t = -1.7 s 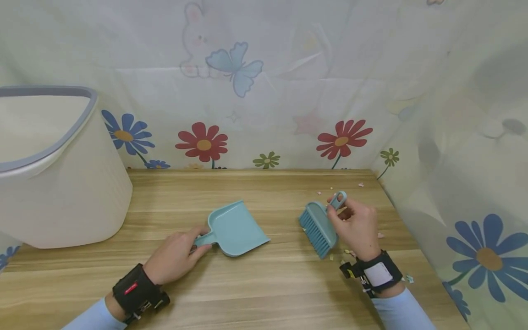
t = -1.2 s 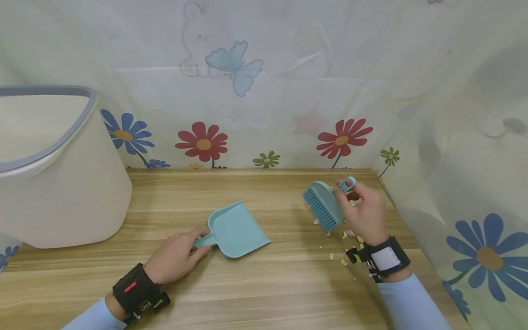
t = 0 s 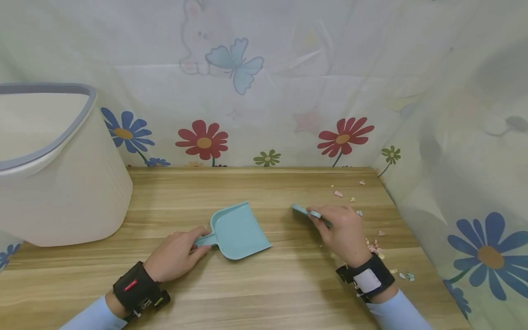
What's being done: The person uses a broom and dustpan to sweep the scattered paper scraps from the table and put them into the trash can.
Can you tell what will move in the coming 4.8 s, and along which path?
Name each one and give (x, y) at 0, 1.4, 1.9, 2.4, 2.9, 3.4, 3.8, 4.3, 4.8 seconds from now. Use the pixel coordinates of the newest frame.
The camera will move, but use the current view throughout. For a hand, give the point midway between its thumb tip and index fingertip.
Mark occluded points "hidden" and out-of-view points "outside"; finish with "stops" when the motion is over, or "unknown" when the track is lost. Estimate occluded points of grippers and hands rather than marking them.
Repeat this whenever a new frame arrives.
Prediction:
light blue hand brush: (305, 214) (330, 235) (297, 219) (294, 194) (290, 207) (297, 221) (338, 208) (341, 212) (299, 212)
bunch of pastel paper scraps: hidden (314, 239) (290, 228) stops
right hand: (312, 212) (334, 212) (304, 195) (300, 185) (298, 204) (309, 216) (348, 194) (347, 198) (301, 195)

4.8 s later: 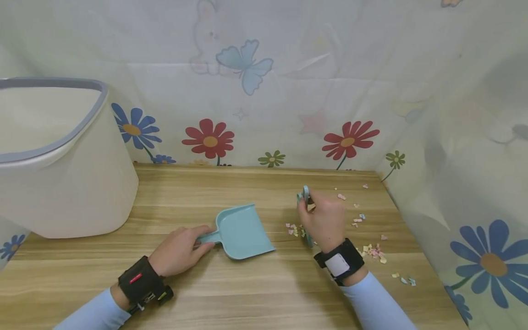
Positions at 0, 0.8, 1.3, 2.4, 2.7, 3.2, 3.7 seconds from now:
light blue hand brush: (303, 213) (280, 209) (282, 218) (276, 217) (270, 219) (275, 217) (298, 220)
bunch of pastel paper scraps: (295, 230) (252, 232) (250, 233) (242, 235) stops
right hand: (306, 196) (293, 187) (286, 196) (283, 194) (275, 196) (287, 192) (310, 196)

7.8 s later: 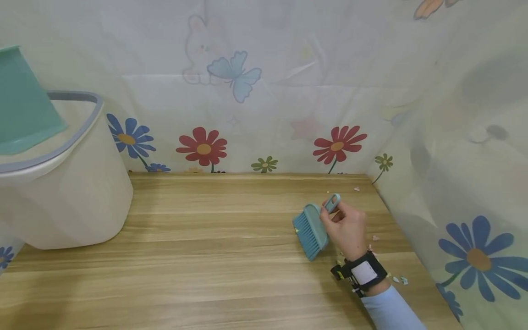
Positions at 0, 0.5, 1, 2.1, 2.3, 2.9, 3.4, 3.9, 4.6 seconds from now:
light blue dustpan: hidden hidden (144, 138) (243, 239) stops
light blue hand brush: (313, 228) (312, 228) (312, 228) (313, 229) (313, 229) (328, 206) (358, 180) (354, 183) (334, 211)
bunch of pastel paper scraps: hidden hidden hidden hidden hidden hidden (346, 215) (346, 215) (334, 224)
right hand: (326, 206) (325, 205) (325, 205) (326, 206) (326, 206) (341, 190) (363, 172) (358, 181) (339, 218)

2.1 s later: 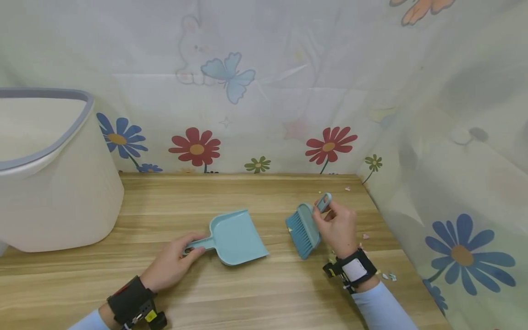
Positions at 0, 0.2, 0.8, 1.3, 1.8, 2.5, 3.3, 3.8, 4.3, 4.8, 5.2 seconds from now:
light blue hand brush: (305, 228) (305, 228) (320, 205) (349, 179) (345, 183) (326, 210) (313, 217) (328, 226) (291, 225) (291, 206) (278, 217)
bunch of pastel paper scraps: hidden hidden hidden (337, 214) (337, 214) (326, 223) (309, 235) (309, 236) (282, 235) (278, 232) (278, 233)
right hand: (318, 205) (318, 205) (332, 189) (354, 172) (349, 181) (330, 217) (322, 212) (331, 205) (293, 200) (295, 195) (283, 211)

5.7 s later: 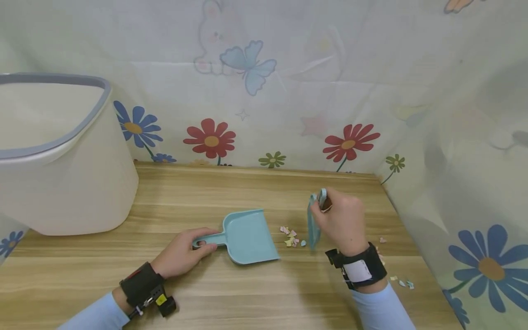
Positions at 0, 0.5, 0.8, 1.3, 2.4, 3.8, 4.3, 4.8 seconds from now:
light blue hand brush: (314, 220) (300, 230) (282, 223) (288, 222) (289, 219) (285, 219) (277, 228) (285, 224)
bunch of pastel paper scraps: (291, 237) (290, 238) (257, 229) (251, 230) (259, 234) (250, 227) (245, 228) (242, 226)
right hand: (320, 202) (299, 210) (294, 205) (294, 200) (303, 194) (293, 198) (286, 203) (292, 199)

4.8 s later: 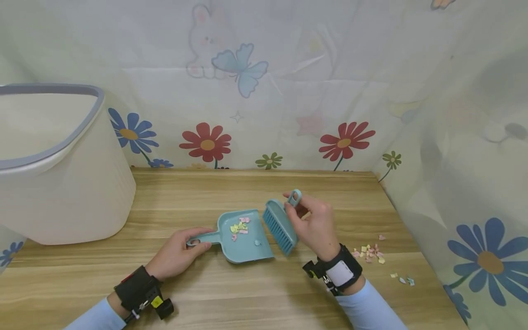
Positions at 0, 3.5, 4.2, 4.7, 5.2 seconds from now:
light blue dustpan: (243, 237) hidden hidden (161, 160) (228, 225)
light blue hand brush: (281, 225) (323, 244) (327, 242) (380, 242) (431, 261)
right hand: (288, 199) (344, 220) (352, 221) (407, 227) (456, 243)

